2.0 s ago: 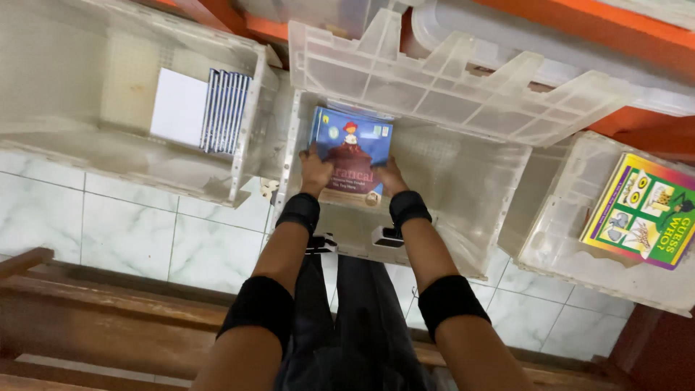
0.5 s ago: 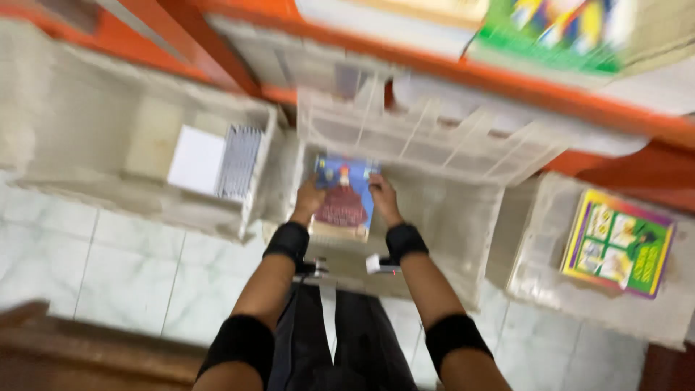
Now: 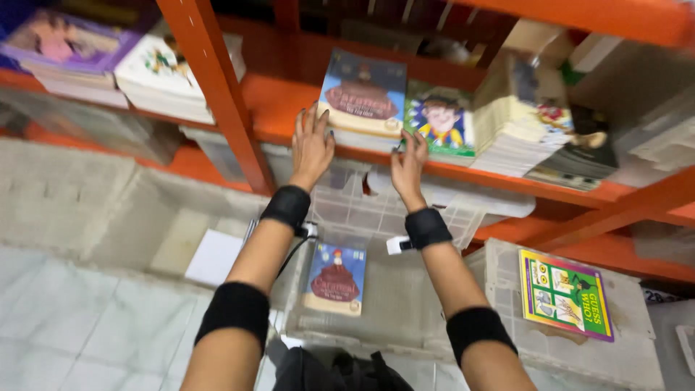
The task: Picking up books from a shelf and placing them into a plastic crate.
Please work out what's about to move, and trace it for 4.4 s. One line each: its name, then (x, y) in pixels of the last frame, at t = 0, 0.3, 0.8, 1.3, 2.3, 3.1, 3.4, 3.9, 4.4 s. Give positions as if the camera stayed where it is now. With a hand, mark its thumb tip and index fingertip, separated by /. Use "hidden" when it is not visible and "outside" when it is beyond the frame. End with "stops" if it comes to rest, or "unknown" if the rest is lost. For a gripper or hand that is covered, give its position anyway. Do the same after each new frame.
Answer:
blue Carancal books, second bunch: (364, 95) (367, 104) (369, 122) (361, 181) (342, 270) (342, 271) (343, 270) (331, 288) (331, 288)
left hand: (329, 140)/(326, 114) (344, 143)/(332, 124) (328, 144)/(317, 132) (327, 215)/(327, 195) (326, 276)/(318, 268) (327, 277)/(312, 264) (326, 277)/(311, 262) (322, 273)/(309, 255) (310, 148)/(305, 127)
right hand: (395, 151)/(404, 131) (388, 147)/(401, 128) (407, 147)/(425, 137) (391, 195)/(389, 174) (359, 281)/(363, 271) (351, 278)/(372, 266) (349, 279)/(359, 266) (352, 275)/(369, 258) (383, 176)/(389, 154)

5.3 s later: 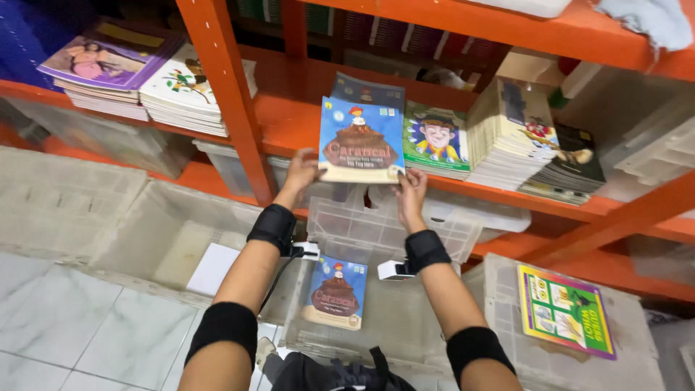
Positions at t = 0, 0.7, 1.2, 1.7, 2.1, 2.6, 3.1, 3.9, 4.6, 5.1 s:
blue Carancal books, third bunch: (362, 139) (352, 251) (349, 288) (348, 280) (347, 284) (343, 286) (334, 284) (334, 284) (334, 284) hidden
blue Carancal books, fourth bunch: (369, 91) (369, 91) (369, 91) (369, 91) (369, 91) (369, 91) (369, 91) (356, 132) (352, 201) (345, 272)
left hand: (321, 172)/(313, 149) (335, 253)/(329, 241) (335, 287)/(325, 278) (337, 287)/(322, 270) (337, 287)/(321, 270) (330, 284)/(314, 274) (326, 175)/(324, 157) (324, 155)/(308, 139) (325, 222)/(326, 201) (324, 278)/(318, 268)
right hand: (407, 171)/(412, 168) (365, 253)/(372, 237) (364, 290)/(376, 283) (358, 285)/(371, 279) (360, 286)/(374, 279) (362, 289)/(378, 284) (376, 194)/(373, 187) (388, 158)/(406, 146) (376, 217)/(375, 201) (367, 285)/(364, 270)

